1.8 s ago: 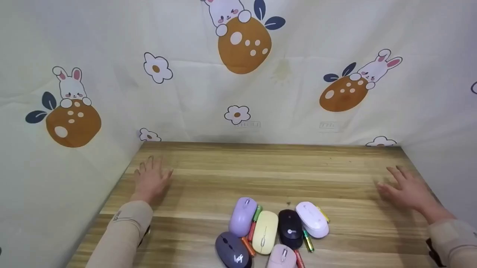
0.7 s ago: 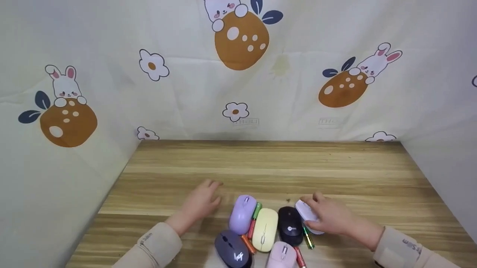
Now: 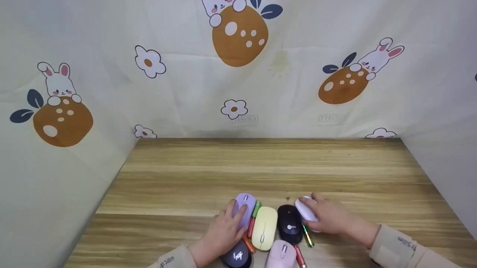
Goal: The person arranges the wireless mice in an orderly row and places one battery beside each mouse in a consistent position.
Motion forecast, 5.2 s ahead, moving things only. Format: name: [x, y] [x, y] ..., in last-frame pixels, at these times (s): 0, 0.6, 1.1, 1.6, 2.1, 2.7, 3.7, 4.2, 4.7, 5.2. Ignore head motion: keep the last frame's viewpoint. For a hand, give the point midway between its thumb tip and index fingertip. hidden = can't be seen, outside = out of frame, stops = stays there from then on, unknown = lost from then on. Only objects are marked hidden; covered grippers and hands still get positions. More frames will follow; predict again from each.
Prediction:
white wireless mouse: [309, 213] [309, 212] [309, 213] [323, 191] [340, 173] stops
right hand: [299, 212] [298, 213] [297, 211] [311, 186] [329, 169] [326, 171] [326, 169] [327, 169] [326, 169] [331, 157]

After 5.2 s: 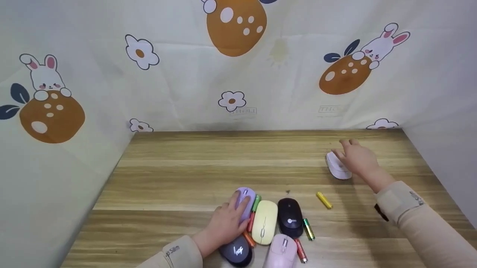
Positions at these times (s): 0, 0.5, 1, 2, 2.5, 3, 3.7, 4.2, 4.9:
black wireless mouse: [290, 217] [290, 217] [288, 217] [287, 197] [278, 165] [274, 165] stops
right hand: [332, 150] [277, 204] [273, 214] [273, 195] [266, 163] [262, 163] stops

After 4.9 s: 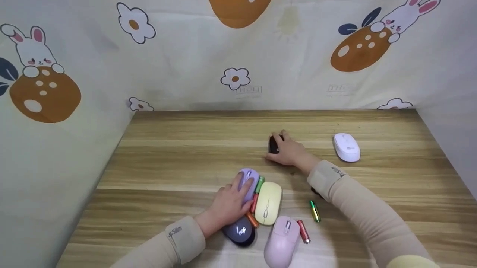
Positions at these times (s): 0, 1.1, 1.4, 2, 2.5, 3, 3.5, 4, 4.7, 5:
left hand: [250, 191] [250, 191] [250, 191] [250, 191] [252, 187] [253, 186] [253, 184] [253, 182] [252, 179] [252, 178]
right hand: [266, 146] [262, 207] [264, 215] [259, 210] stops

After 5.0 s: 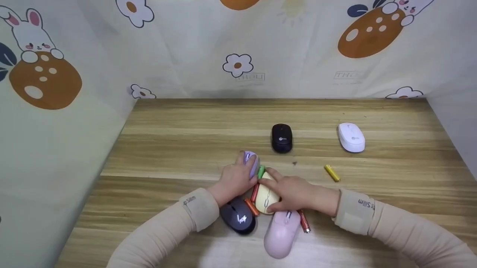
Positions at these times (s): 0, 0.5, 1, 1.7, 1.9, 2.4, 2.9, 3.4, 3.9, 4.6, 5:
purple wireless mouse: [247, 167] [235, 154] [219, 140] [216, 136] stops
left hand: [253, 167] [243, 154] [227, 138] [224, 133] [224, 133] [224, 134] [224, 135] [223, 135] [223, 136] [250, 217] [249, 219]

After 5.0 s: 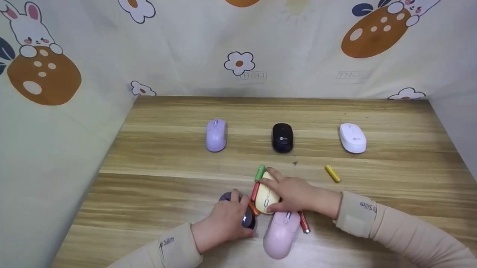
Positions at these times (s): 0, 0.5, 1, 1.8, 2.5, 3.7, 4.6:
dark gray wireless mouse: [236, 212] [234, 209] [222, 197] [210, 180] stops
left hand: [248, 219] [248, 217] [231, 207] [212, 184] [212, 190] [216, 192] [222, 190]

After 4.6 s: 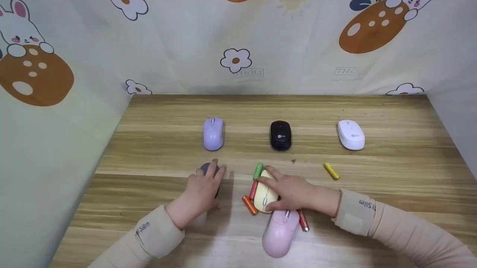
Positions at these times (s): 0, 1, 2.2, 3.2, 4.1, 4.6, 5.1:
pale yellow wireless mouse: [266, 191] [268, 190] [276, 184] [277, 181] [281, 181] [282, 183] [285, 184]
left hand: [220, 189] [277, 233] [282, 246] stops
right hand: [257, 196] [264, 196] [274, 184] [271, 184] [272, 183] [271, 192] [271, 191]

